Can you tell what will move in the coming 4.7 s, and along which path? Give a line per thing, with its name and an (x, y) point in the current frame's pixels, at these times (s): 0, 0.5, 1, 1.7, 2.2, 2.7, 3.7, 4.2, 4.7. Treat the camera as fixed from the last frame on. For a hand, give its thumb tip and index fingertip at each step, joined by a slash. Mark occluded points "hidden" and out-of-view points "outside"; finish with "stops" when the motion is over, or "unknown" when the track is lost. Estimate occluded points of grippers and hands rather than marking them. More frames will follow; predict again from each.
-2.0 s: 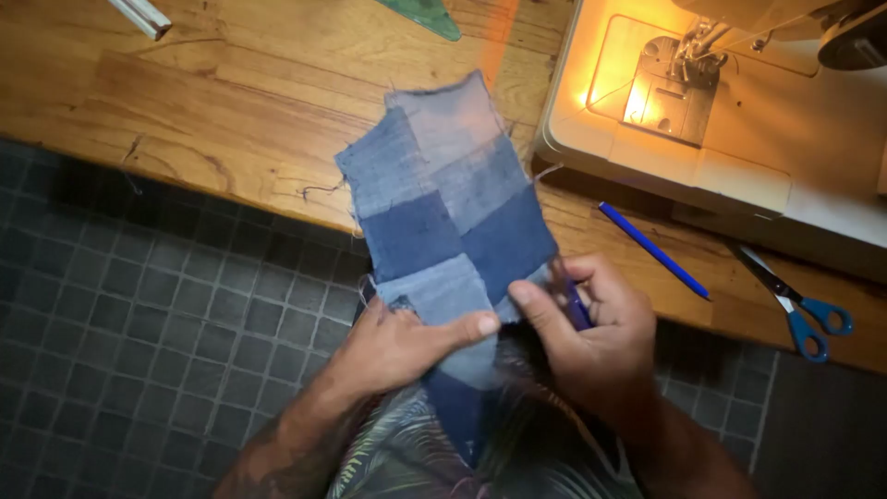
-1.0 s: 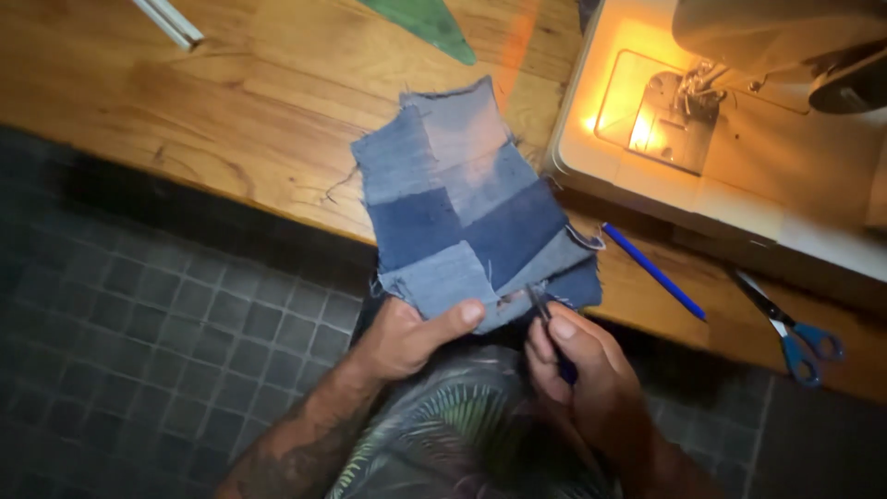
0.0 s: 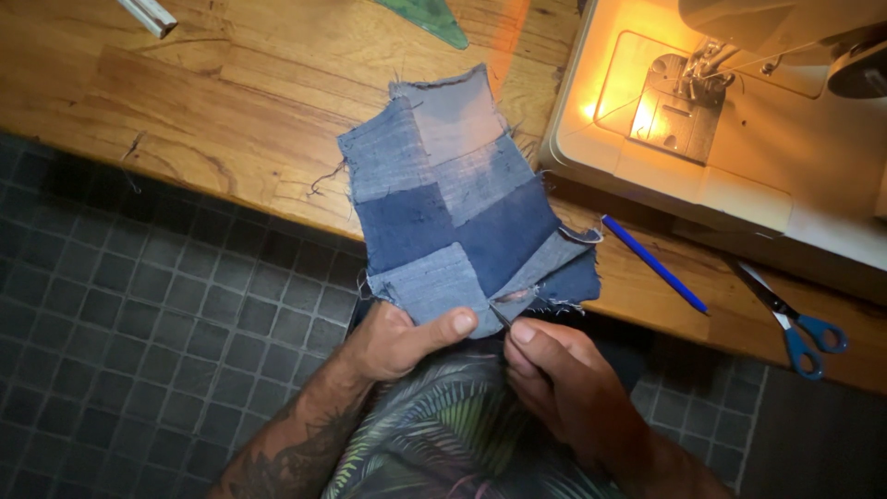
left hand: (465, 318)/(479, 292) (466, 324)/(480, 297) (464, 326)/(480, 295) (464, 329)/(483, 296) (463, 325)/(480, 294) (465, 329)/(480, 296) (467, 334)/(484, 304) (471, 342)/(484, 312) (465, 338)/(478, 306)

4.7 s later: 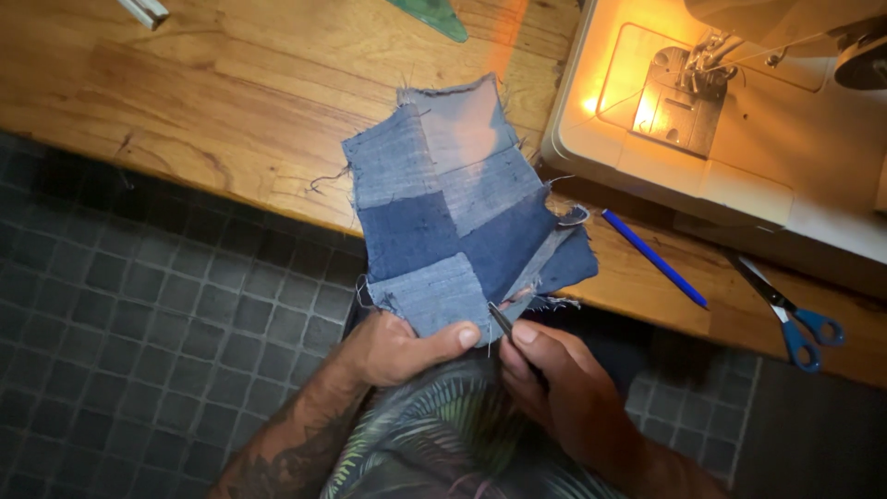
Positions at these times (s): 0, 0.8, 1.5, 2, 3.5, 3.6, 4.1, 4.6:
purple-handled thread snips: (509, 331) (508, 332) (503, 330) (505, 331) (572, 296) (577, 294) (501, 330) (498, 321)
left hand: (467, 335)/(479, 303) (470, 335)/(481, 307) (468, 338)/(480, 311) (469, 341)/(480, 315) (453, 300)/(492, 293) (465, 303)/(501, 288) (460, 293)/(499, 284) (461, 295)/(494, 284)
right hand: (514, 333)/(532, 371) (511, 329)/(520, 379) (506, 329)/(521, 380) (509, 332)/(521, 381) (524, 279)/(551, 298) (530, 274)/(556, 293) (509, 335)/(531, 372) (502, 330)/(519, 365)

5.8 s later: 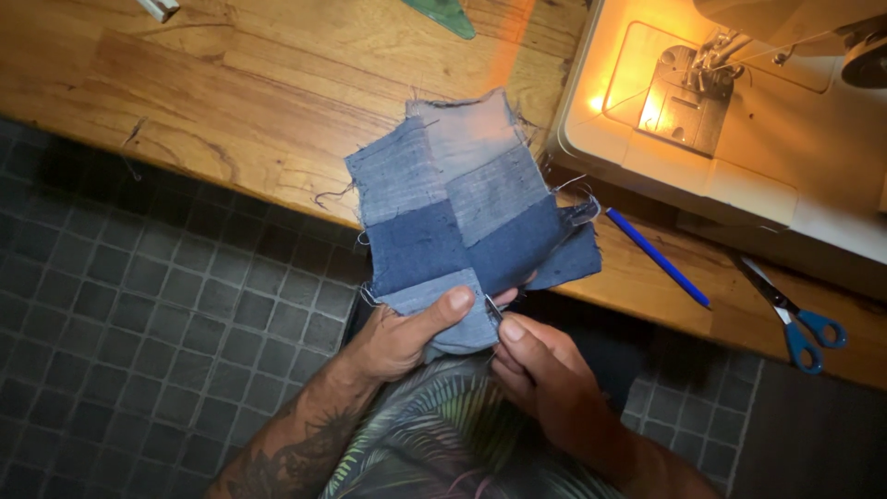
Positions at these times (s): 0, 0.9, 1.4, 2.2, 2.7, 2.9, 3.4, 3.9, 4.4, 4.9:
purple-handled thread snips: (498, 317) (497, 317) (503, 325) (578, 277) (507, 307) (503, 300) stops
left hand: (471, 296)/(505, 280) (470, 301)/(502, 288) (463, 304)/(492, 285) (490, 291)/(509, 278) (473, 293)/(510, 274) (473, 297)/(511, 275) (472, 299)/(512, 281) (470, 300)/(510, 278) (470, 306)/(512, 274) (468, 311)/(510, 272)
right hand: (506, 325)/(516, 363) (506, 322)/(512, 359) (512, 337)/(511, 360) (538, 254)/(546, 263) (516, 317)/(531, 367) (511, 309)/(530, 352) (510, 310)/(529, 360) (510, 309)/(527, 359) (510, 309)/(525, 349) (508, 306)/(524, 359)

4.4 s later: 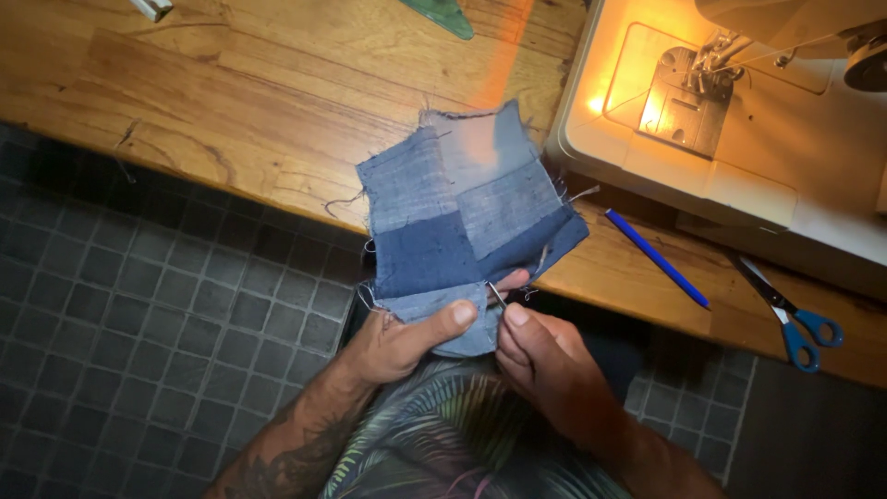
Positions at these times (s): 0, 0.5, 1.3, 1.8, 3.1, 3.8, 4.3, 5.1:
blue denim patchwork fabric: (474, 252) (474, 256) (473, 257) (471, 260) (472, 257) (482, 262) (494, 258) (473, 250)
purple-handled thread snips: (500, 301) (498, 303) (496, 302) (495, 306) (579, 288) (594, 302) (605, 284) (543, 310)
left hand: (471, 310)/(513, 278) (469, 316)/(510, 276) (472, 318)/(511, 273) (467, 322)/(509, 271) (413, 402)/(465, 304) (488, 321)/(520, 289) (511, 313)/(501, 317) (486, 309)/(516, 264)
right hand: (510, 312)/(525, 351) (508, 309)/(525, 362) (505, 308)/(524, 365) (505, 308)/(521, 366) (534, 280)/(566, 320) (547, 283)/(553, 300) (562, 262)/(570, 281) (584, 317)/(569, 331)

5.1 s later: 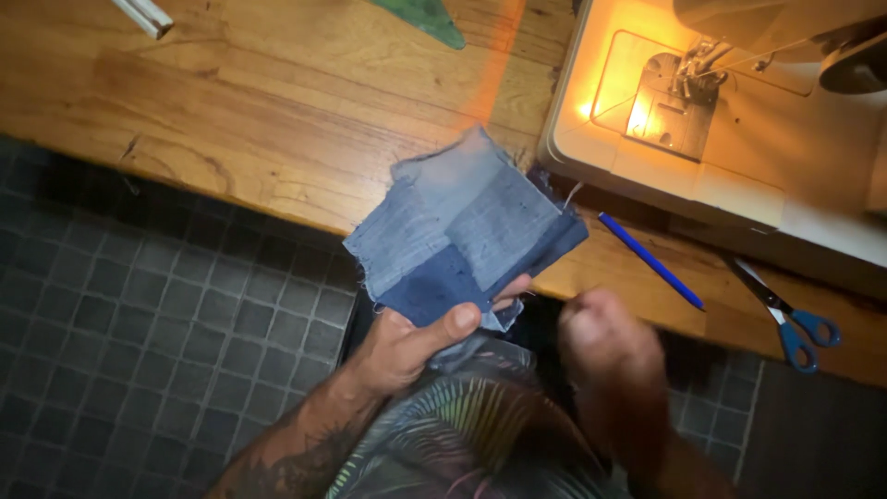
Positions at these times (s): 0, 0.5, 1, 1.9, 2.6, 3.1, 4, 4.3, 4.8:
purple-handled thread snips: (536, 313) (501, 328) (500, 323) (553, 279) (543, 302) (547, 296) (519, 325) (496, 320) (493, 321)
left hand: (477, 312)/(507, 268) (477, 313)/(509, 277) (476, 314)/(505, 274) (480, 327)/(497, 302) (460, 297)/(465, 341) (477, 314)/(481, 275) (471, 315)/(496, 286) (475, 322)/(500, 289) (478, 325)/(500, 292)
right hand: (577, 319)/(563, 333) (509, 332)/(536, 384) (508, 329)/(532, 381) (512, 275)/(516, 301) (496, 319)/(501, 323) (518, 302)/(521, 303) (525, 345)/(535, 379) (504, 333)/(524, 379) (501, 334)/(527, 379)

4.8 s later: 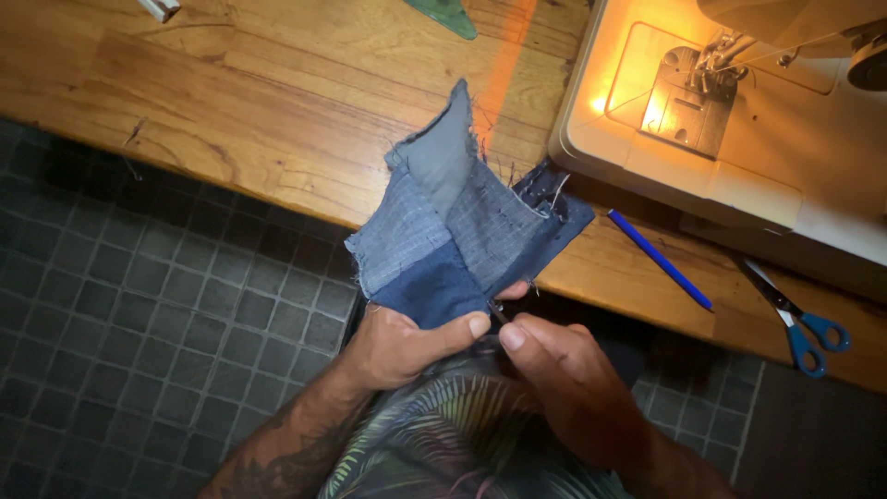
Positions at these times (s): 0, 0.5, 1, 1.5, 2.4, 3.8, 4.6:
purple-handled thread snips: (500, 317) (497, 316) (535, 299) (489, 307) stops
left hand: (486, 322)/(509, 288) (483, 318)/(507, 283) (474, 318)/(503, 276) (470, 326)/(505, 271) (478, 327)/(508, 276) stops
right hand: (508, 331)/(533, 377) (508, 327)/(530, 376) (536, 318)/(544, 356) (493, 316)/(505, 356) (498, 317)/(520, 362) (498, 317)/(526, 360) (496, 320)/(517, 361)

